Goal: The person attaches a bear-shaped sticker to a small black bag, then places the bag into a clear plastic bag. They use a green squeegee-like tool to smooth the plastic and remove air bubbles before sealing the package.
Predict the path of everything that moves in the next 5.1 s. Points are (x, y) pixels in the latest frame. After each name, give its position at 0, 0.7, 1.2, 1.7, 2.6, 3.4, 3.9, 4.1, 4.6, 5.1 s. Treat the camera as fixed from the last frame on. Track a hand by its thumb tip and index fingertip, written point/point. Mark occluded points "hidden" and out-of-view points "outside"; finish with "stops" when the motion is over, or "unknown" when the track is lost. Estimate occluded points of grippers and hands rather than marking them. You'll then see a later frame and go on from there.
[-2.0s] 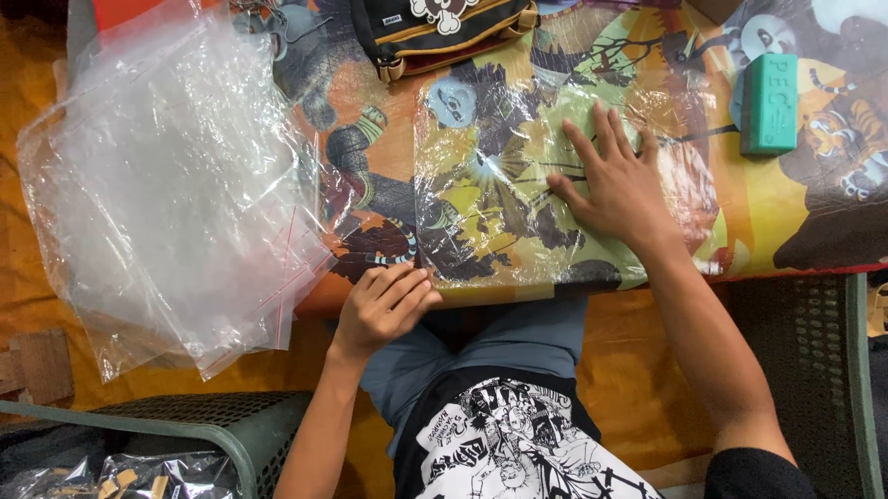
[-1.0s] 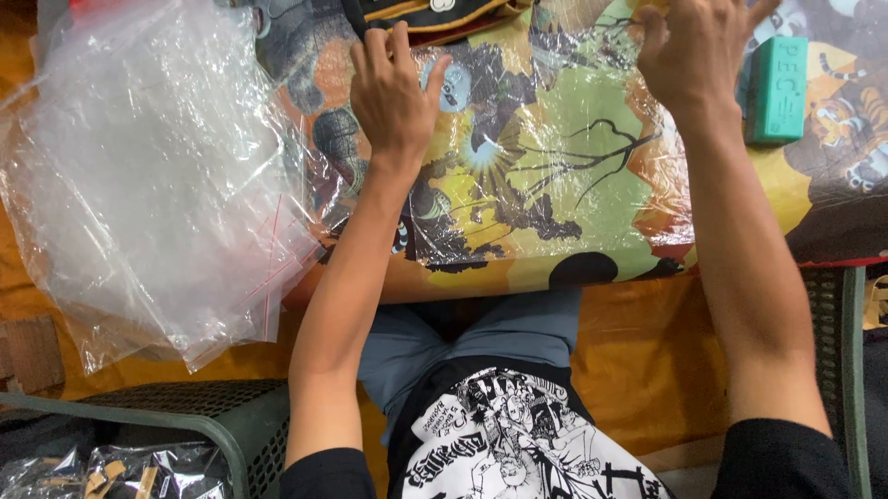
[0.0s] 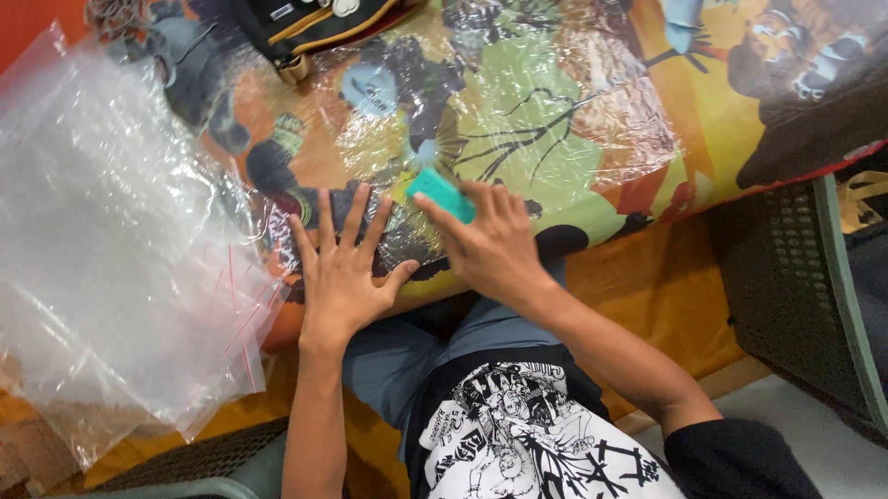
clear plastic bag: (506, 139) (509, 126) (487, 131) (498, 118) (508, 126) (510, 137) (498, 136) (515, 134) (489, 140) (504, 126)
green block smoothing tool: (441, 198) (453, 167) (632, 28) (351, 105) (409, 77) (571, 88) (701, 104) (525, 187) (626, 129) (468, 169)
left hand: (419, 265)/(390, 196) (420, 277)/(398, 212) (417, 275)/(397, 211) (397, 208)/(359, 159) (436, 200)/(340, 109) (437, 201)/(342, 107) (433, 197)/(340, 100) (408, 181)/(375, 127) (410, 177)/(389, 139) (436, 223)/(391, 130)
right hand: (446, 224)/(417, 195) (456, 199)/(433, 160) (604, 60)/(607, 1) (355, 137)/(328, 100) (408, 115)/(383, 67) (561, 106)/(564, 66) (666, 117)/(692, 86) (524, 202)/(521, 173) (610, 146)/(616, 118) (465, 186)/(458, 158)

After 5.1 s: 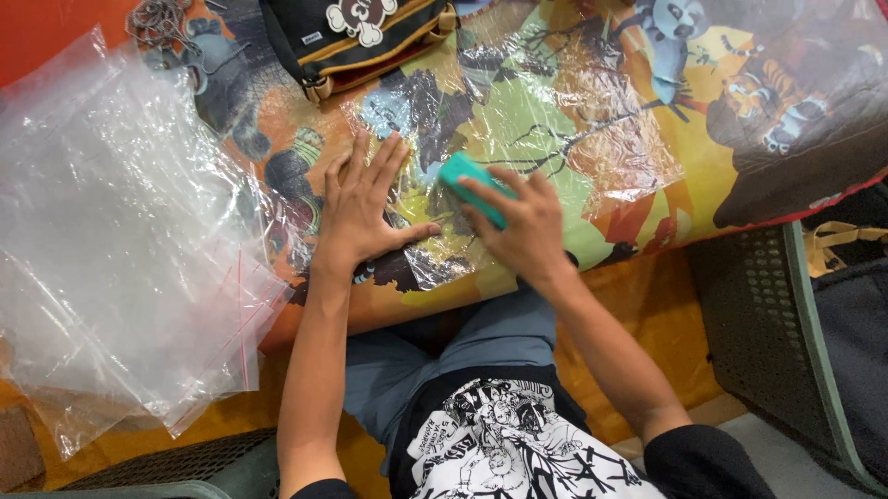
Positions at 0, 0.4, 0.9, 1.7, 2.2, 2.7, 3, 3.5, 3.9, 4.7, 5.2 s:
clear plastic bag: (511, 152) (511, 149) (511, 155) (512, 151) (504, 154) (518, 147) (521, 143) (520, 148) (513, 153) (484, 169) (418, 191)
green block smoothing tool: (476, 189) (684, 87) (610, 57) (450, 231) (652, 114) (428, 147) (423, 172) (427, 132) (678, 24) (705, 70) (705, 70)
left hand: (442, 236)/(406, 149) (439, 242)/(406, 143) (440, 254)/(405, 144) (437, 260)/(404, 148) (436, 265)/(401, 145) (443, 266)/(394, 142) (444, 265)/(395, 140) (444, 264)/(385, 143) (439, 260)/(386, 137) (381, 234)/(337, 178) (231, 219)/(198, 201)
right hand: (471, 204)/(467, 178) (659, 102)/(692, 69) (597, 79)/(618, 37) (454, 251)/(448, 213) (626, 121)/(655, 95) (426, 175)/(418, 133) (436, 202)/(423, 159) (424, 161)/(414, 137) (664, 37)/(674, 16) (593, 157)/(621, 113) (582, 176)/(557, 133)

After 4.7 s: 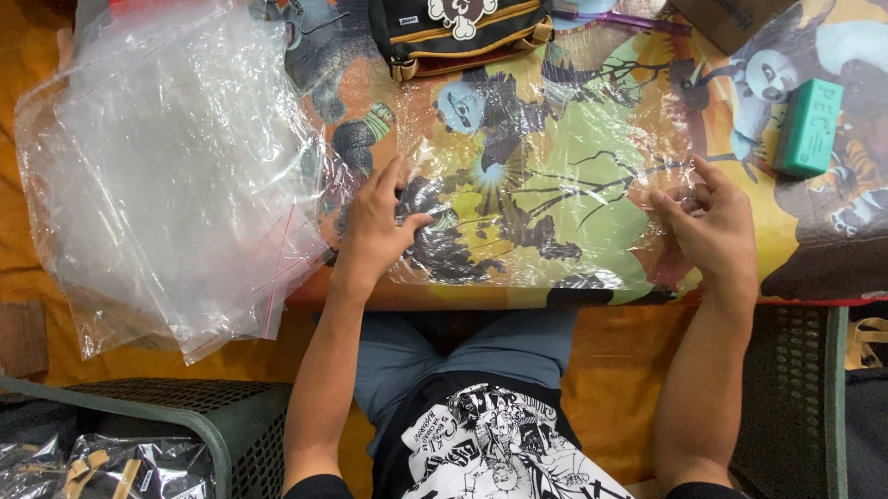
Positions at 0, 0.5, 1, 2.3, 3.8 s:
clear plastic bag: (544, 180) (486, 182) (367, 190) (352, 203) (333, 165)
left hand: (429, 219)/(401, 156) (303, 168)/(280, 143) (357, 217)/(277, 169) (453, 299)/(456, 272) (379, 217)/(364, 201)
right hand: (655, 193)/(694, 157) (650, 206)/(632, 160) (449, 247)/(438, 180) (297, 237)/(271, 179) (498, 110)/(490, 88)

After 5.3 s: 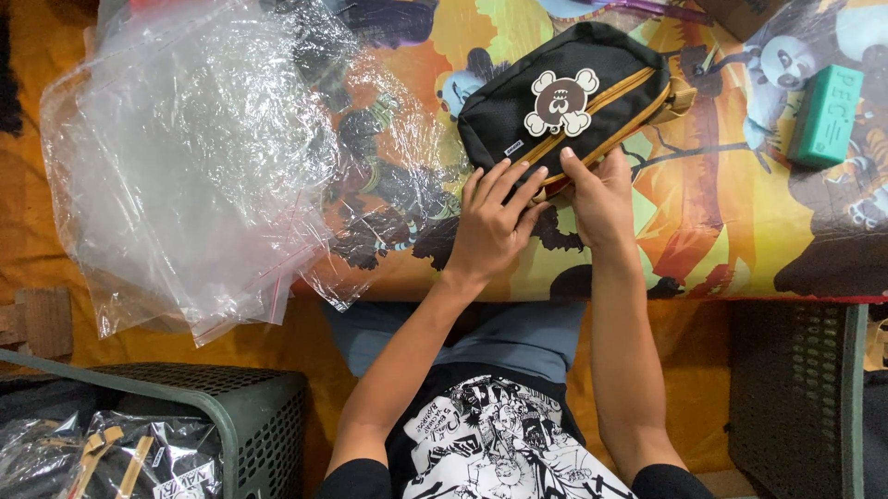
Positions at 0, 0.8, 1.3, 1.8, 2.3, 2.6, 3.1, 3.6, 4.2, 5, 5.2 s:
clear plastic bag: (354, 173) (345, 154) (352, 134) (379, 133) (367, 158) (353, 163) (361, 164) (418, 154) (502, 136) stops
small black bag with bear tag: (562, 111) (589, 198) (505, 255) (481, 233) (474, 211) (467, 211) (440, 205) (455, 195) (532, 184) (511, 147) (504, 138)
left hand: (549, 206)/(545, 168) (400, 211)/(403, 204) (424, 181)/(427, 177) (438, 210)/(431, 195) (377, 271)/(375, 266) (367, 270)/(366, 264) (401, 296)/(402, 290) (362, 235)/(370, 209) (459, 195)/(459, 191) (471, 198)/(470, 204) (480, 191)/(468, 206)
right hand: (563, 144)/(571, 122) (604, 240)/(626, 210) (538, 281)/(537, 245) (510, 251)/(512, 219) (498, 242)/(506, 198) (489, 239)/(498, 195) (457, 243)/(475, 205) (469, 239)/(492, 207) (536, 223)/(547, 208) (534, 201)/(548, 199) (527, 186)/(555, 213)

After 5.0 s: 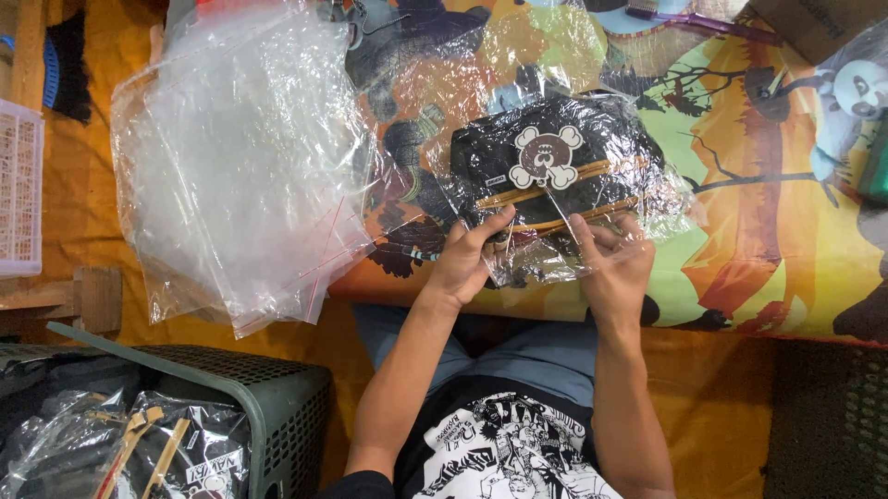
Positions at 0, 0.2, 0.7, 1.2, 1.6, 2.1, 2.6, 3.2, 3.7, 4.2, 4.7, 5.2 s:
clear plastic bag: (548, 146) (545, 145) (527, 133) (525, 130) (522, 128) (528, 131) (531, 128) (525, 138) stops
small black bag with bear tag: (555, 164) (549, 155) (531, 142) (521, 132) (518, 117) (510, 68) (504, 58) stops
left hand: (511, 213)/(508, 218) (521, 207)/(506, 221) (500, 211)/(428, 179) (463, 244)/(420, 208) (457, 236)/(431, 202) (443, 242)/(427, 209) (445, 251)/(432, 228) (409, 284)/(396, 278) (624, 44)/outside outside outside outside
right hand: (574, 219)/(589, 218) (569, 204)/(596, 233) (515, 215)/(532, 160) (513, 190)/(501, 130) (492, 171)/(498, 125) (488, 124)/(492, 77) (482, 119)/(495, 63) (586, 272)/(596, 240) outside outside outside outside

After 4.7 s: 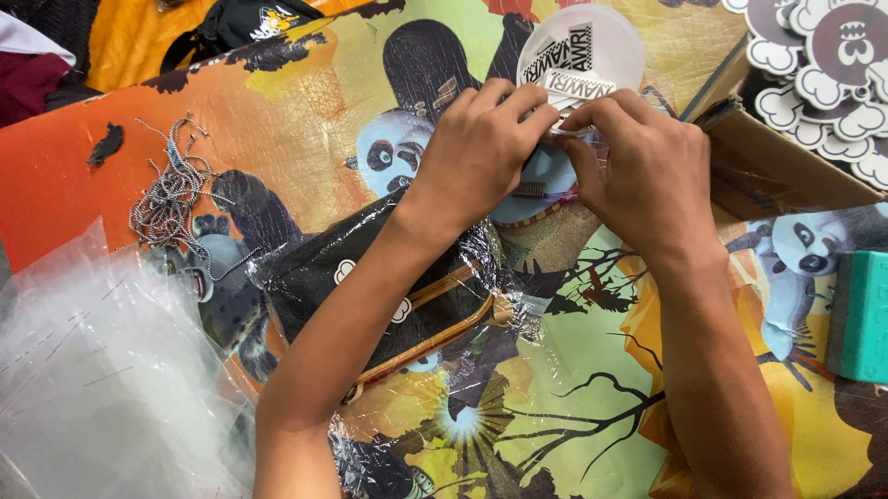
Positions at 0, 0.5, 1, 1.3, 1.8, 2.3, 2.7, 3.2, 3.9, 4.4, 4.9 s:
clear plastic bag: (437, 367) (437, 367) (437, 367) (437, 367) (437, 367) (437, 367) (430, 367) (423, 394) (410, 455) (418, 441) (440, 361)
black and white logo sticker: (579, 87) (570, 110) (552, 160) (573, 175) (545, 291) outside outside outside (409, 345) (436, 268) (422, 380)
translucent plastic cup of stickers: (579, 67) (567, 92) (546, 142) stops
left hand: (510, 132)/(541, 116) (511, 145)/(535, 134) (538, 204)/(526, 182) (548, 188)/(559, 161) (503, 297)/(538, 296) outside outside outside outside outside (346, 490)/(321, 465)
right hand: (566, 139)/(574, 125) (558, 151)/(572, 147) (566, 180)/(573, 181) (582, 153)/(593, 156) (581, 278)/(593, 288) outside outside outside (396, 369)/(400, 346) (408, 315)/(427, 274) outside

